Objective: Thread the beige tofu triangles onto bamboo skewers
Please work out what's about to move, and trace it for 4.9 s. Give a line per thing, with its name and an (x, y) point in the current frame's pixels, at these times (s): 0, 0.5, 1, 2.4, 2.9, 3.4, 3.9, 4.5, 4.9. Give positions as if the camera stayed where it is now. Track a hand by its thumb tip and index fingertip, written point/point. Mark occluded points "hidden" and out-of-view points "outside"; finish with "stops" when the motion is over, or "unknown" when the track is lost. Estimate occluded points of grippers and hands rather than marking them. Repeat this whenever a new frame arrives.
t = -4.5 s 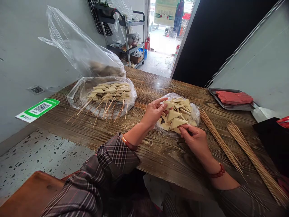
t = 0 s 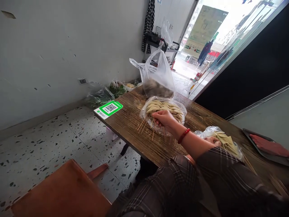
bamboo skewer: hidden hidden hidden (250, 153) (274, 158) (278, 160) (265, 158) (255, 154) (242, 152)
beige tofu triangle: hidden hidden hidden hidden hidden hidden hidden (231, 145) (237, 147)
right hand: (151, 115)/(154, 118) (146, 113)/(149, 115) (211, 117)/(208, 119) (255, 159)/(249, 158) (275, 163)/(265, 155) (286, 168)/(275, 159) (267, 163)/(259, 155) (258, 162)/(253, 155) (247, 160)/(239, 150)

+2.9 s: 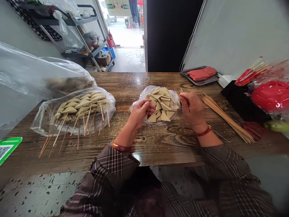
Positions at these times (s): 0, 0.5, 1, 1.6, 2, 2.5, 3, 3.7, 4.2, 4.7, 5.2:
bamboo skewer: (182, 95) (183, 94) (175, 100) (168, 101) (164, 105) (165, 104) (161, 106) stops
left hand: (151, 102)/(151, 102) (152, 105)/(153, 105) (156, 121)/(152, 115) (154, 105)/(151, 103) (157, 111)/(157, 100) (151, 101)/(151, 103) (149, 102)/(152, 101) (151, 104)/(154, 102) (152, 103)/(152, 102) (155, 103)/(153, 102) (155, 103)/(154, 102)
right hand: (181, 99)/(178, 96) (188, 98)/(182, 95) (176, 104)/(172, 100) (173, 106)/(168, 103) (168, 109)/(162, 105) (170, 108)/(164, 105) (166, 112)/(160, 108) stops

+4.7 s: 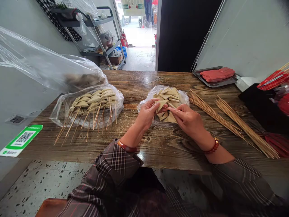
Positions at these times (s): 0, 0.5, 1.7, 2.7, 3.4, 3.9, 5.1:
beige tofu triangle: (161, 105) (162, 105) (161, 105) (162, 105) (164, 106) (164, 106) (167, 109)
left hand: (163, 102)/(161, 102) (163, 103)/(162, 102) (161, 102)/(161, 101) (162, 103)/(162, 102) (166, 104)/(165, 102) (167, 106)/(167, 104) (170, 108)/(164, 116)

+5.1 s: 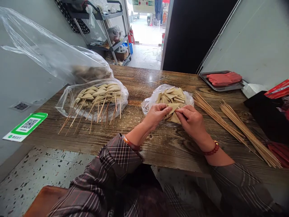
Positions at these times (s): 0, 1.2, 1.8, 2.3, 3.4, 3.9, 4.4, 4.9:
bamboo skewer: (177, 110) (173, 111) (183, 104) (178, 106) (173, 112) stops
beige tofu triangle: (172, 108) (172, 106) (180, 100) (176, 102) (170, 109) stops
left hand: (176, 107)/(169, 115) (173, 103)/(170, 110) (161, 114)/(166, 110) (164, 103)/(165, 104) (158, 98)/(159, 94) (159, 97)/(162, 94) (158, 97)/(160, 94) (162, 98)/(162, 95)
right hand: (177, 113)/(174, 113) (174, 113)/(169, 112) (185, 107)/(181, 104) (182, 110)/(177, 107) (176, 116)/(171, 114) stops

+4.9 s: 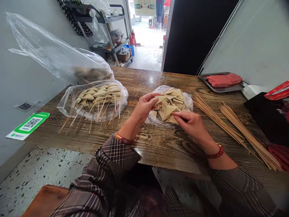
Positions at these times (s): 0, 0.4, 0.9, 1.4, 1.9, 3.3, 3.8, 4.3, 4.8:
bamboo skewer: (172, 113) (172, 113) (172, 112) (170, 113) (170, 113) (183, 101) (182, 103) (175, 109) (171, 113)
beige tofu triangle: (169, 110) (169, 110) (169, 109) (168, 110) (167, 109) (183, 100) (181, 102) (175, 107) (170, 111)
beige tofu triangle: (160, 99) (163, 101) (165, 101) (164, 101) (162, 100) (180, 93) (178, 94) (170, 100) (165, 105)
left hand: (160, 99)/(161, 96) (164, 101)/(165, 97) (165, 102)/(167, 98) (166, 99)/(170, 101) (163, 98)/(168, 100) (167, 107)/(168, 105) (171, 106)/(170, 107) (157, 96)/(158, 94) (156, 94)/(157, 94)
right hand: (175, 117)/(169, 116) (175, 116)/(170, 115) (174, 116)/(169, 115) (173, 118)/(169, 116) (172, 117)/(168, 117) (185, 106)/(181, 107) (183, 107)/(180, 109) (178, 113)/(175, 114) (174, 117)/(171, 118)

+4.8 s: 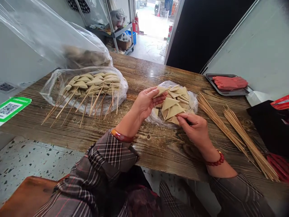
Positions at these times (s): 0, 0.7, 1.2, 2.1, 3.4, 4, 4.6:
beige tofu triangle: (161, 92) (162, 92) (161, 93) (164, 93) (165, 95) (167, 95) (168, 96)
left hand: (161, 90)/(162, 90) (161, 91)/(163, 91) (160, 91)/(163, 90) (163, 92)/(165, 93) (168, 92)/(171, 93) (171, 93)/(175, 98) (171, 95)/(175, 100)

